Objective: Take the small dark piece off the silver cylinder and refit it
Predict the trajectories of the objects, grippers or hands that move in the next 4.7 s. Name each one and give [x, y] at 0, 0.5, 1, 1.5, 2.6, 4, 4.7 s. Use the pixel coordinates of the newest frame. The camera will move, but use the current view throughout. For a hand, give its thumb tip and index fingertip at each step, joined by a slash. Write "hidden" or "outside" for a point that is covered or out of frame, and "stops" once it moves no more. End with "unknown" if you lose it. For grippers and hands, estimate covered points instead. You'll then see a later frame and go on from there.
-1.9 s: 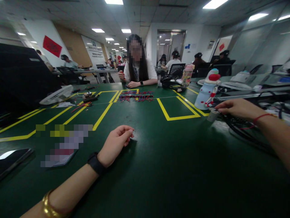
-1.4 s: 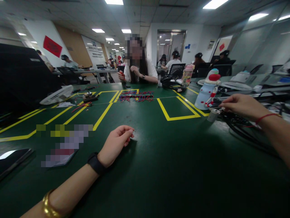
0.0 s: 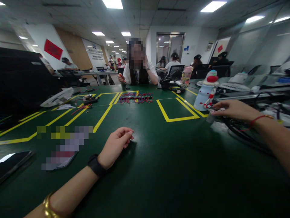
silver metal cylinder: [211, 117] [175, 130] [156, 153] [158, 151] [207, 111] [217, 116] [217, 116]
small dark ring-shaped piece: hidden hidden [155, 150] hidden [152, 156] stops
left hand: [133, 132]/[134, 133] [135, 133]/[135, 133] [150, 142]/[156, 140] [153, 143]/[153, 146] [136, 132]/[136, 130] [136, 133]/[137, 134] [136, 133]/[137, 134]
right hand: [212, 114]/[213, 109] [179, 132]/[175, 123] [159, 165]/[154, 148] [160, 162]/[157, 148] [202, 113]/[208, 109] [223, 105]/[223, 103] [219, 112]/[219, 109]

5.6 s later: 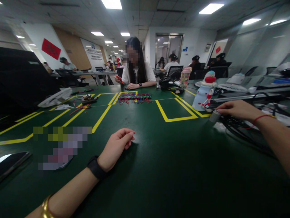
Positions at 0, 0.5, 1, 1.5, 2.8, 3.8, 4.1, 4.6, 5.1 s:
silver metal cylinder: [214, 117] [214, 116] [176, 124] [154, 150] hidden [215, 117] [215, 117] [215, 117] [212, 117]
left hand: [134, 133]/[135, 134] [134, 133]/[135, 134] [135, 133]/[135, 134] [153, 144]/[159, 141] [130, 132]/[129, 133] stops
right hand: [218, 112]/[217, 111] [218, 115]/[215, 108] [182, 126]/[177, 116] [158, 162]/[154, 138] [205, 112]/[214, 107] [218, 108]/[220, 107] [215, 112]/[219, 112] [216, 112]/[218, 111] [212, 114]/[216, 111]

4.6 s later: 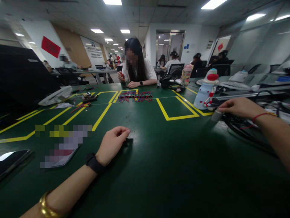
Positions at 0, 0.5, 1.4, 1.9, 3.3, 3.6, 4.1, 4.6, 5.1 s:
silver metal cylinder: [216, 116] [214, 116] [156, 148] [156, 148] hidden [213, 116] stops
small dark ring-shaped piece: hidden hidden [156, 143] [156, 142] [151, 151] stops
left hand: [130, 131]/[130, 133] [131, 130]/[130, 132] [155, 140]/[158, 142] [155, 138]/[158, 140] [132, 130]/[133, 131] stops
right hand: [218, 110]/[220, 109] [214, 113]/[218, 110] [157, 158]/[153, 141] [158, 158]/[154, 144] [197, 113]/[203, 106] [155, 160]/[149, 149] [207, 104]/[203, 105] [217, 108]/[214, 108] [215, 110]/[214, 107]

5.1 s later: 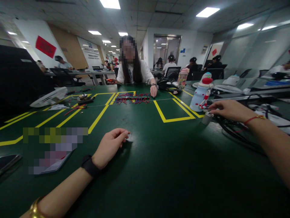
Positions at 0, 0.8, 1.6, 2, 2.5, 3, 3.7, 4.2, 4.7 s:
silver metal cylinder: [208, 118] [161, 137] [151, 146] [153, 146] [191, 114] hidden hidden [209, 116] [209, 116]
left hand: [129, 132]/[130, 134] [130, 132]/[131, 135] [147, 138]/[149, 138] [151, 154]/[149, 152] [127, 130]/[130, 134] [130, 131]/[130, 134] stops
right hand: [209, 112]/[208, 110] [165, 139]/[159, 130] [153, 156]/[149, 140] [154, 154]/[151, 140] [187, 115]/[192, 109] [197, 112]/[206, 107] [196, 108]/[195, 108] [212, 108]/[212, 110] [211, 110]/[212, 110]

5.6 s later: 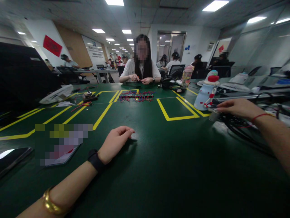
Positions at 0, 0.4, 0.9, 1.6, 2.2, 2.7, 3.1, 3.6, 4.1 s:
silver metal cylinder: [214, 115] [193, 114] [154, 146] [157, 145] [213, 114] [215, 116] stops
small dark ring-shaped piece: hidden hidden [155, 143] [153, 147] [151, 151] [151, 151] hidden hidden hidden
left hand: [134, 131]/[135, 134] [134, 131]/[134, 134] [142, 134]/[145, 132] [154, 152]/[153, 150] [132, 128]/[134, 132] stops
right hand: [216, 111]/[218, 109] [194, 113]/[193, 108] [157, 158]/[154, 134] [157, 154]/[154, 139] [209, 113]/[215, 110] [163, 151]/[155, 138] [170, 135]/[164, 134] [217, 106]/[218, 105] [216, 110]/[217, 110]

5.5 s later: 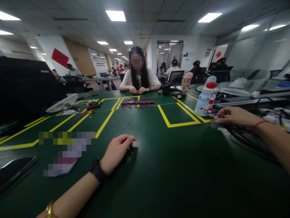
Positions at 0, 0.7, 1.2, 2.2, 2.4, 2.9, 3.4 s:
silver metal cylinder: [215, 122] [214, 122] [167, 146] [157, 156] [158, 155] [163, 152] [213, 126]
left hand: [134, 137]/[136, 141] [134, 137]/[136, 141] [136, 137]/[137, 141] [152, 151]/[154, 152] [153, 159]/[154, 159] [150, 154]/[152, 152] [131, 136]/[132, 138]
right hand: [216, 119]/[218, 117] [214, 121]/[216, 116] [169, 151]/[166, 140] [160, 167]/[157, 145] [160, 166]/[156, 145] [164, 160]/[160, 144] [211, 124]/[214, 119]

